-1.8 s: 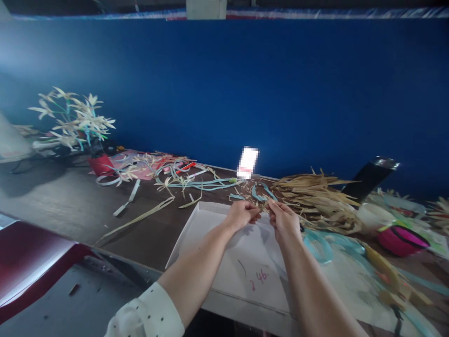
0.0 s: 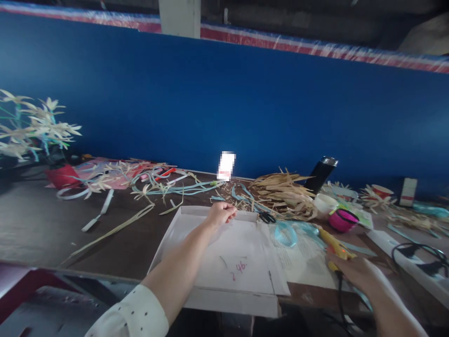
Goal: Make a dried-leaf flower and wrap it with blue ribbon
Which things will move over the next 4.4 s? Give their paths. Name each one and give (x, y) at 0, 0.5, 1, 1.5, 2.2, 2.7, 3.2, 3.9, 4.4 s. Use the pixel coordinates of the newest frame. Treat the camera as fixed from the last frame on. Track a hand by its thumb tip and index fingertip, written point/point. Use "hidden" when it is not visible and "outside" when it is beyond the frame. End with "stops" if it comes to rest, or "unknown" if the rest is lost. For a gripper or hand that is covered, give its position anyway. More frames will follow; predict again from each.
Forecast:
yellow hot glue gun: hidden hidden (347, 207) (258, 207) (255, 212) stops
small dried-leaf flower piece: (235, 212) (236, 211) (231, 203) (228, 198) (230, 200) stops
left hand: (237, 208)/(236, 211) (237, 208)/(236, 211) (233, 200)/(233, 204) (228, 197)/(229, 199) (230, 199)/(231, 202) stops

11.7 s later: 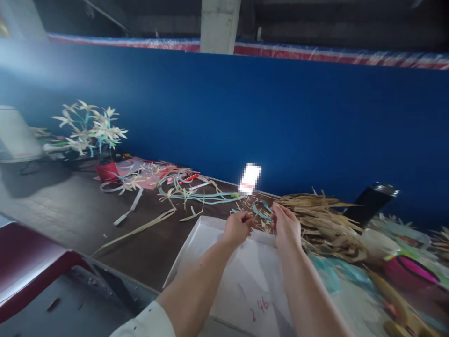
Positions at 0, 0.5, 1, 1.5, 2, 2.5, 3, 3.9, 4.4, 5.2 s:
small dried-leaf flower piece: (253, 219) (253, 219) (256, 222) (257, 221) (258, 221) (252, 218) (243, 205) (247, 204) stops
left hand: (254, 219)/(254, 223) (253, 220)/(253, 225) (254, 222)/(255, 224) (254, 223)/(256, 225) (255, 224)/(256, 228) (250, 223)/(254, 226) (242, 209)/(244, 210) (244, 209)/(246, 210) stops
right hand: (273, 203)/(273, 206) (269, 208)/(267, 213) (266, 211)/(264, 214) (266, 211)/(265, 214) (267, 212)/(264, 216) (276, 208)/(276, 208) (277, 213)/(276, 211) (256, 213)/(256, 213) (262, 214)/(264, 209) (261, 223)/(262, 217)

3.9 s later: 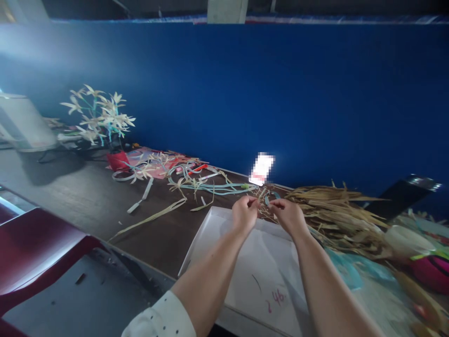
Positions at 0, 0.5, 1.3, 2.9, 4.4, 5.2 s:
small dried-leaf flower piece: (260, 196) (265, 197) (263, 197) (256, 191) (274, 210) (278, 212)
left hand: (258, 200)/(259, 202) (262, 201)/(262, 205) (261, 201)/(261, 204) (254, 195)/(256, 197) (277, 211)/(273, 215) (278, 217)/(277, 219)
right hand: (270, 205)/(269, 205) (278, 206)/(280, 201) (276, 215)/(276, 209) (278, 214)/(280, 201) (285, 206)/(283, 194) (282, 213)/(280, 195)

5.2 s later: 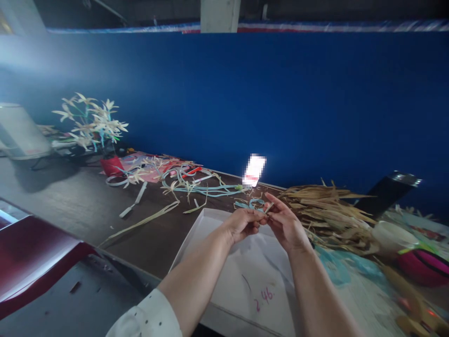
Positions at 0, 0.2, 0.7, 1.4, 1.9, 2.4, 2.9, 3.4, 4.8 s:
small dried-leaf flower piece: (266, 212) (266, 212) (264, 212) (262, 211) (264, 211) (261, 207) (259, 207) (258, 207) (263, 211)
left hand: (266, 216)/(265, 218) (267, 216)/(266, 218) (266, 215)/(266, 217) (265, 211)/(263, 215) (266, 210)/(263, 215) (259, 209)/(261, 212) (258, 210)/(260, 213) (257, 209)/(261, 211) (260, 213)/(262, 217)
right hand: (270, 212)/(268, 195) (270, 213)/(268, 195) (270, 211)/(268, 194) (271, 211)/(270, 194) (270, 211)/(269, 194) (266, 208)/(263, 202) (263, 206)/(261, 204) (262, 206)/(262, 198) (270, 204)/(269, 202)

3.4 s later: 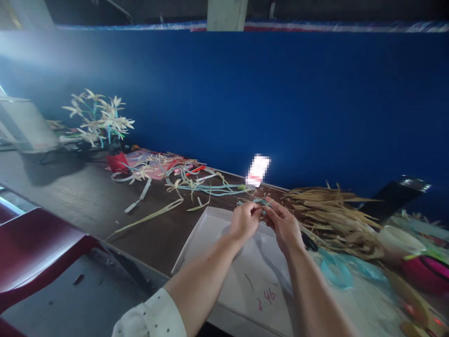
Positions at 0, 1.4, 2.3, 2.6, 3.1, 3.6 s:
right hand: (266, 206)/(266, 198) (274, 205)/(272, 203) (271, 206)/(266, 203) (266, 208)/(262, 204) (265, 208)/(259, 204) (280, 203)/(272, 199)

